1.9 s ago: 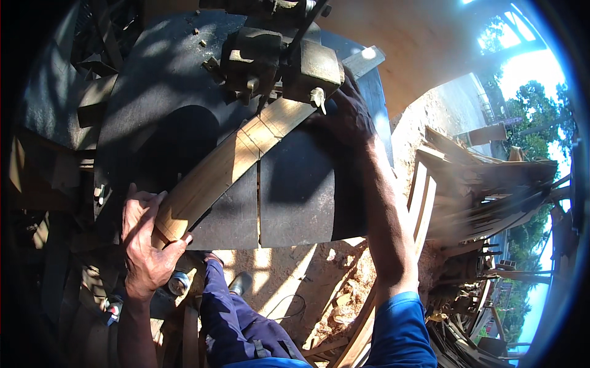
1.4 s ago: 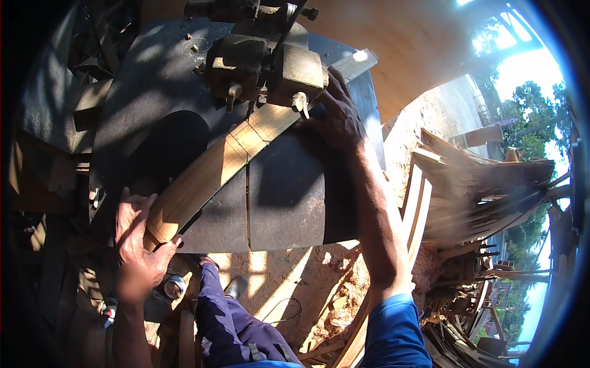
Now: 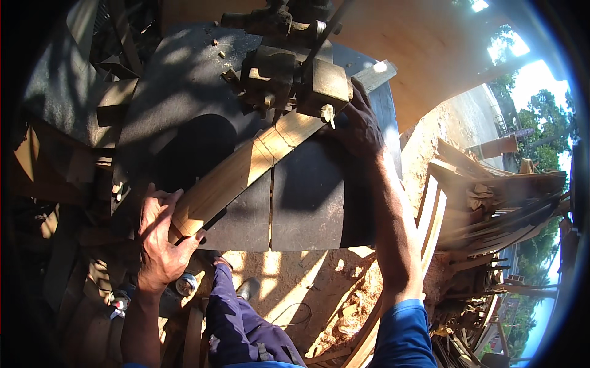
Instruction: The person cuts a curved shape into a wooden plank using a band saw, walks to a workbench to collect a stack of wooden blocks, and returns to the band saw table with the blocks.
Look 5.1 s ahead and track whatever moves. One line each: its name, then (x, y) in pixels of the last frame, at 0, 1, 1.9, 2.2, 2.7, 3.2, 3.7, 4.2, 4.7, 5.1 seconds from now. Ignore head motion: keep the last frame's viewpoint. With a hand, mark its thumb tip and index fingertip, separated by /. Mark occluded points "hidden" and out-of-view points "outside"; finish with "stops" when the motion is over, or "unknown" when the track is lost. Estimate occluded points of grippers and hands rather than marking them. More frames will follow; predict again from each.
curved wooden plank with pencil marks: (291, 131) (295, 162) (233, 199) (231, 198) (236, 186) (237, 185) (234, 182) stops
left hand: (197, 235)/(181, 192) (190, 268)/(172, 237) (161, 292)/(139, 251) (168, 288)/(146, 241) (170, 283)/(151, 243) (171, 283)/(155, 240) unknown
right hand: (318, 132)/(327, 88) (333, 156)/(346, 113) (316, 155)/(324, 114) (314, 150)/(326, 105) (315, 143)/(327, 101) (315, 141)/(326, 100) (316, 138)/(326, 97) stops

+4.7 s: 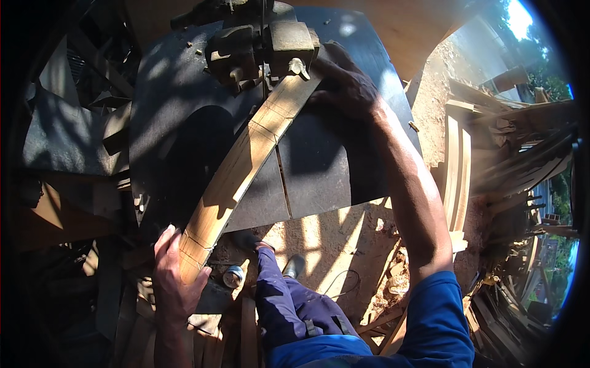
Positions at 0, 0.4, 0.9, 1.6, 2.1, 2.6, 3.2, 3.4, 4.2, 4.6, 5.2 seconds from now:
curved wooden plank with pencil marks: (245, 160) (245, 159) (244, 157) (244, 158) (242, 155) (243, 155) (244, 154) (242, 155) (265, 192) (266, 179) (309, 181)
left hand: (205, 272)/(179, 234) (205, 272)/(177, 233) (203, 270)/(175, 230) (199, 271)/(175, 229) (197, 269)/(173, 225) (197, 265)/(170, 220) (197, 264)/(170, 217) (197, 264)/(169, 217) (160, 210)/(163, 175) (174, 166)/(155, 123) (218, 118)/(195, 90)

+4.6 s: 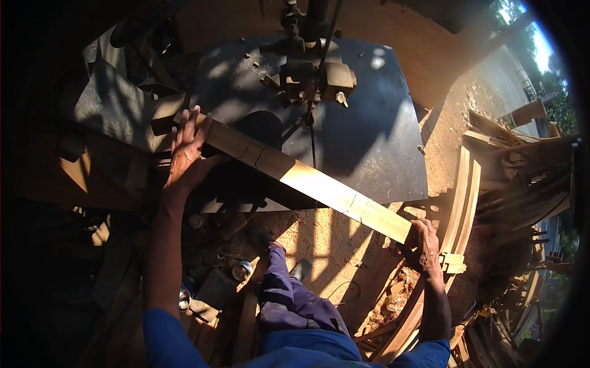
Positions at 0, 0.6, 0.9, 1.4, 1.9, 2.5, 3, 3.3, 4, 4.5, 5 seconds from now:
curved wooden plank with pencil marks: (300, 177) (334, 183) (337, 171) (338, 162) (339, 159) stops
left hand: (221, 154)/(211, 115) (268, 122)/(251, 96) (267, 107)/(247, 85) (269, 97)/(246, 77) (269, 93)/(246, 73) (270, 93)/(247, 72) unknown
right hand: (399, 246)/(413, 223) (406, 280)/(426, 256) (408, 266)/(428, 242) (412, 259)/(430, 234) (417, 260)/(430, 231) (412, 254)/(432, 230) (414, 255)/(431, 229) (413, 255)/(431, 228) (414, 253)/(432, 228) (416, 250)/(434, 225) (417, 250)/(435, 224)

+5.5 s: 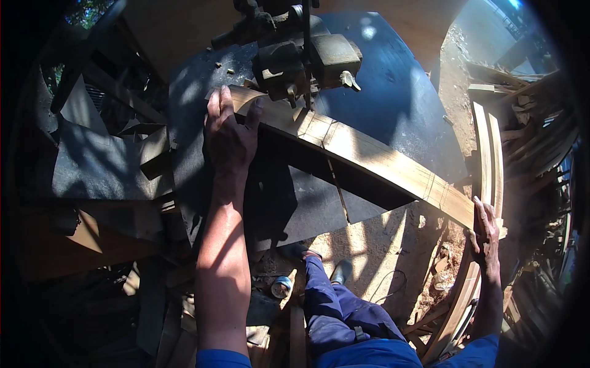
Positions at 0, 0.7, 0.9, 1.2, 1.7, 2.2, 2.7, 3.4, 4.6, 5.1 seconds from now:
curved wooden plank with pencil marks: (363, 150) (360, 152) (360, 150) (362, 148) (362, 145) (362, 143) (362, 142) (362, 141) (331, 175) (279, 158)
left hand: (260, 104)/(223, 88) (254, 107)/(220, 93) (250, 108)/(219, 93) (253, 109)/(218, 95) (250, 108)/(221, 95) (254, 107)/(218, 97) (252, 109)/(221, 97) (250, 109)/(220, 97) (227, 129)/(195, 121) (235, 136)/(199, 128)
right hand: (467, 232)/(478, 199) (468, 225)/(477, 193) (468, 222)/(477, 191) (468, 217)/(478, 184) (469, 211)/(478, 178) (470, 206)/(479, 173) (471, 205)/(479, 172) (470, 204)/(479, 170) (450, 242)/(461, 211) (398, 225)/(414, 195)

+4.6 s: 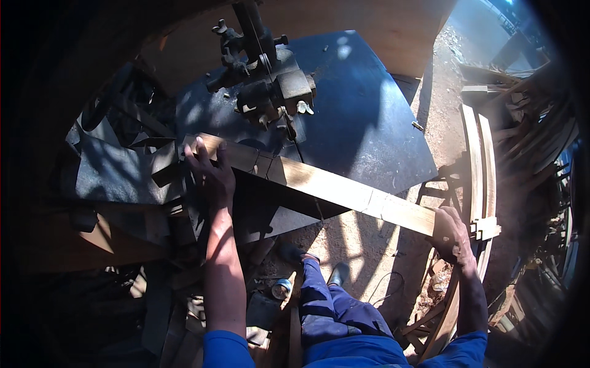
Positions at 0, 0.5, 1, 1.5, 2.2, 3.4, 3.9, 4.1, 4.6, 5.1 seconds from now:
curved wooden plank with pencil marks: (309, 179) (267, 167) (269, 141) (270, 137) (272, 137) stops
left hand: (225, 144)/(199, 137) (232, 150)/(202, 143) (235, 121)/(204, 116) (237, 116)/(205, 110) (234, 114)/(204, 109) (230, 118)/(201, 113) (230, 118)/(200, 114) (229, 118)/(199, 116) (229, 120)/(200, 118) (228, 121)/(199, 121)
right hand: (429, 238)/(435, 208) (374, 222)/(383, 194) (369, 200)/(369, 172) (369, 193)/(369, 167) (374, 185)/(367, 164) (364, 193)/(369, 162) (365, 190)/(370, 159) (365, 188)/(370, 158) (367, 186)/(371, 157) (373, 176)/(371, 154)

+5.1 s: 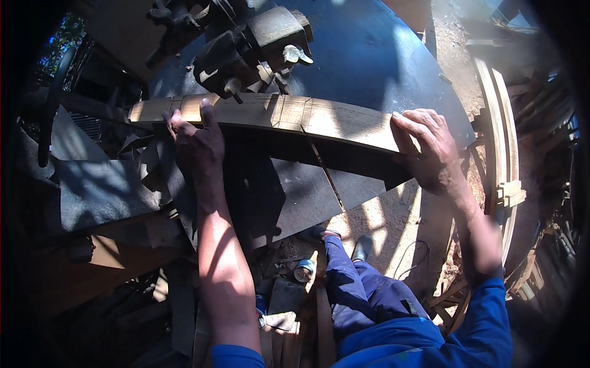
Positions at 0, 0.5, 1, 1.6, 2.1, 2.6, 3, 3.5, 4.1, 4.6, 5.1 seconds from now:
right hand: (399, 144)/(397, 117) (397, 153)/(395, 114) (396, 150)/(394, 112) (396, 151)/(395, 111) (396, 150)/(395, 110) (396, 150)/(394, 109) (396, 150)/(394, 108) (396, 149)/(394, 108) (394, 149)/(397, 105) (398, 147)/(396, 105) (397, 158)/(400, 116)

